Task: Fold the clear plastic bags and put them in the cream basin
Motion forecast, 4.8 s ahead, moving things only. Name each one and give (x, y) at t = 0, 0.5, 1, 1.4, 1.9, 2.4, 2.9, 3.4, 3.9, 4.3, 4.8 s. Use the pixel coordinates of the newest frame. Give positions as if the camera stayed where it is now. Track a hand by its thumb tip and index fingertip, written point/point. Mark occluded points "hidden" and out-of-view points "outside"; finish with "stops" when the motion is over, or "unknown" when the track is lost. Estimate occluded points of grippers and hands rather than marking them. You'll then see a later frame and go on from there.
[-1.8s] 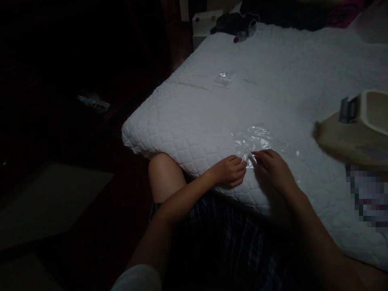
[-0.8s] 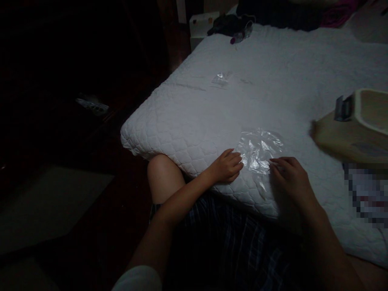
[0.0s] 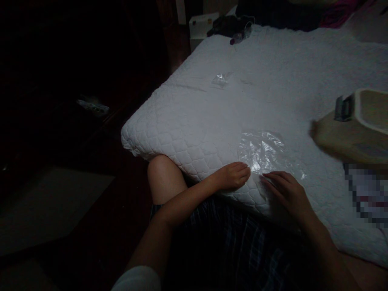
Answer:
right hand: (266, 183)/(261, 178) (265, 176)/(264, 177) (264, 168)/(270, 172) (266, 166)/(266, 163) (257, 167)/(254, 164) (258, 161)/(254, 157) (267, 161)/(265, 153) (283, 170)/(281, 164) (286, 171)/(283, 166) (273, 182)/(271, 177) (271, 183)/(265, 179)

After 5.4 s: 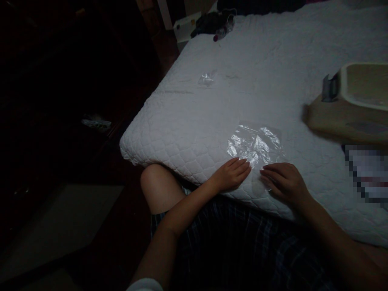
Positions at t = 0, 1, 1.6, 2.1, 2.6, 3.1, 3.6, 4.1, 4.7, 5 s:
left hand: (243, 177)/(250, 171) (245, 177)/(252, 173) (245, 177)/(254, 172) (246, 177)/(255, 171) (245, 178)/(253, 171) (245, 177)/(253, 171) (243, 175)/(248, 169) (243, 175)/(249, 168) (239, 174)/(240, 168) (233, 169)/(234, 164)
right hand: (263, 178)/(260, 174) (266, 169)/(269, 169) (263, 170)/(261, 163) (262, 170)/(260, 162) (263, 169)/(259, 160) (249, 155)/(243, 152) (250, 153)/(245, 151) (287, 153)/(286, 146) (299, 158)/(300, 154) (288, 162)/(289, 157)

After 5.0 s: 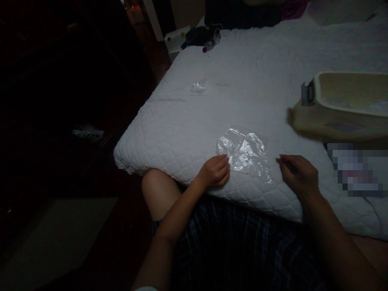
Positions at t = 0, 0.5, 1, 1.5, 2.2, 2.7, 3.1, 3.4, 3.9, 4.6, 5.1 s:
left hand: (228, 172)/(229, 167) (247, 180)/(249, 172) (246, 181)/(249, 175) (246, 182)/(250, 174) (244, 182)/(250, 175) (245, 182)/(250, 175) (246, 182)/(250, 175) (247, 183)/(250, 172) (248, 181)/(250, 167) stops
right hand: (278, 162)/(279, 158) (270, 171)/(264, 164) (267, 170)/(263, 166) (268, 166)/(264, 161) (261, 164)/(260, 155) (259, 161)/(259, 159) (260, 161)/(258, 160) (265, 164)/(262, 159) (259, 168)/(256, 165) (260, 168)/(260, 168) (260, 167)/(259, 166)

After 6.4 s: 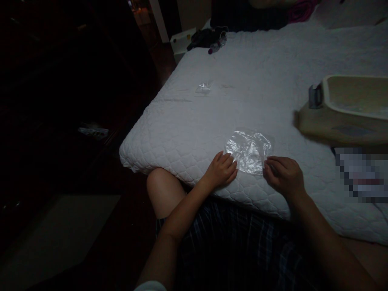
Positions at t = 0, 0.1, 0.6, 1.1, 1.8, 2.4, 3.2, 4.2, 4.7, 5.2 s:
left hand: (236, 171)/(237, 163) (238, 173)/(238, 163) (229, 166)/(231, 160) (234, 172)/(234, 167) (225, 153)/(226, 150) (226, 134)/(228, 138) (229, 138)/(229, 138) (226, 138)/(229, 140) (226, 137)/(230, 135) (238, 147)/(236, 148)
right hand: (266, 167)/(265, 165) (266, 166)/(266, 163) (268, 169)/(268, 164) (267, 166)/(265, 160) (278, 153)/(277, 147) (269, 138)/(269, 141) (267, 141)/(268, 140) (271, 143)/(268, 141) (274, 144)/(267, 144) (266, 148)/(263, 149)

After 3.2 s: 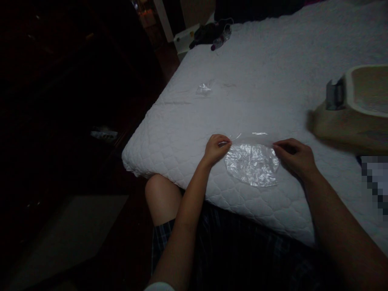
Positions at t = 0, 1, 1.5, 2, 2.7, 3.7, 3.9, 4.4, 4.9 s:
left hand: (230, 143)/(230, 143) (227, 144)/(230, 145) (226, 142)/(230, 140) (239, 154)/(238, 154) (224, 143)/(224, 153) unknown
right hand: (273, 148)/(274, 146) (278, 150)/(275, 148) (281, 151)/(274, 151) (272, 156)/(269, 156) (287, 156)/(285, 155) (273, 158)/(276, 158) (273, 159)/(277, 156) (272, 159)/(275, 157) (272, 160)/(274, 156)

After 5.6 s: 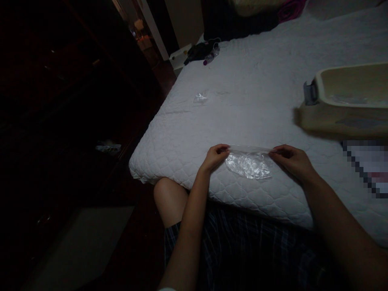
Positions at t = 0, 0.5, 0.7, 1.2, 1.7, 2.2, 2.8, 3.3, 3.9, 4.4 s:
left hand: (230, 153)/(229, 149) (228, 152)/(229, 152) (227, 153)/(230, 151) (223, 154)/(230, 153) (223, 155)/(230, 153) (226, 151)/(229, 148) (233, 172)/(235, 164) (233, 172)/(235, 166) (233, 172)/(235, 165) (232, 169)/(232, 163)
right hand: (269, 154)/(272, 153) (270, 157)/(271, 154) (272, 157)/(271, 156) (273, 158)/(270, 156) (272, 157)/(266, 149) (250, 176)/(245, 162) (250, 175)/(246, 160) (263, 168)/(260, 164) (268, 164)/(264, 164) (264, 162)/(261, 166)

